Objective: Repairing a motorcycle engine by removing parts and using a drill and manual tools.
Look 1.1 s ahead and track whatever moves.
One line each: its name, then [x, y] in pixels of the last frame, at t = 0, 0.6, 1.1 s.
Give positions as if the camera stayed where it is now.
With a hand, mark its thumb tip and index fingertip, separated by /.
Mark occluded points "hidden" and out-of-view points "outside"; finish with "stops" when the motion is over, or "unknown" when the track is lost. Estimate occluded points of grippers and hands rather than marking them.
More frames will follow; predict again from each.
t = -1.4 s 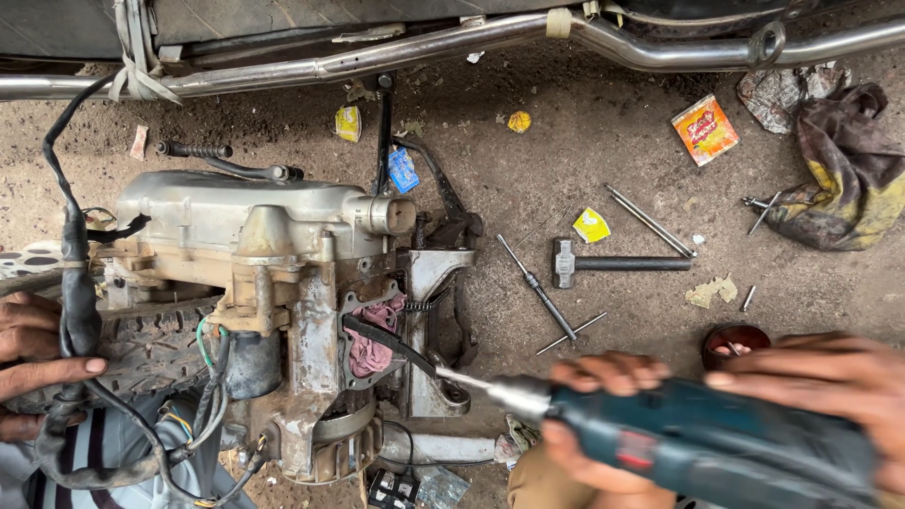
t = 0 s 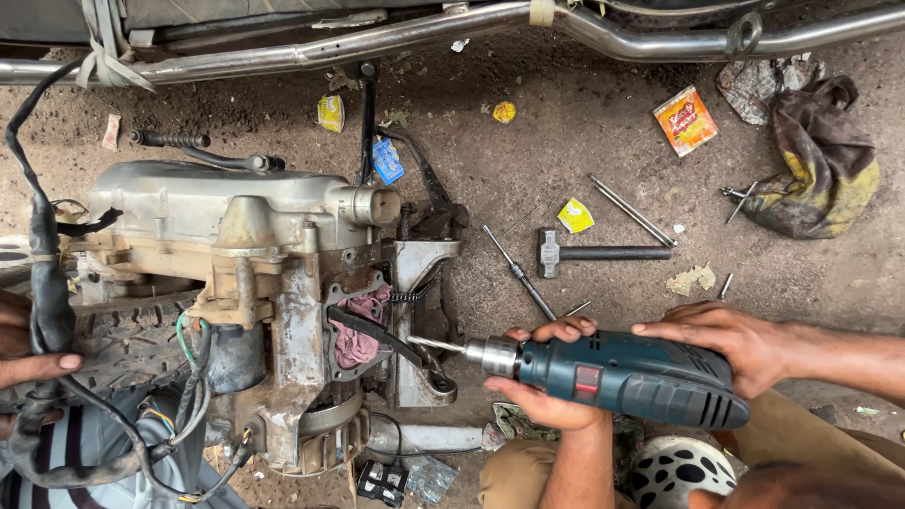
teal electric drill: [615, 376] [690, 346] [686, 236]
left hand: [487, 385]/[524, 333] [631, 292]/[647, 286] [615, 199]/[609, 207]
right hand: [697, 405]/[645, 331] [721, 395]/[733, 336] [743, 284]/[720, 234]

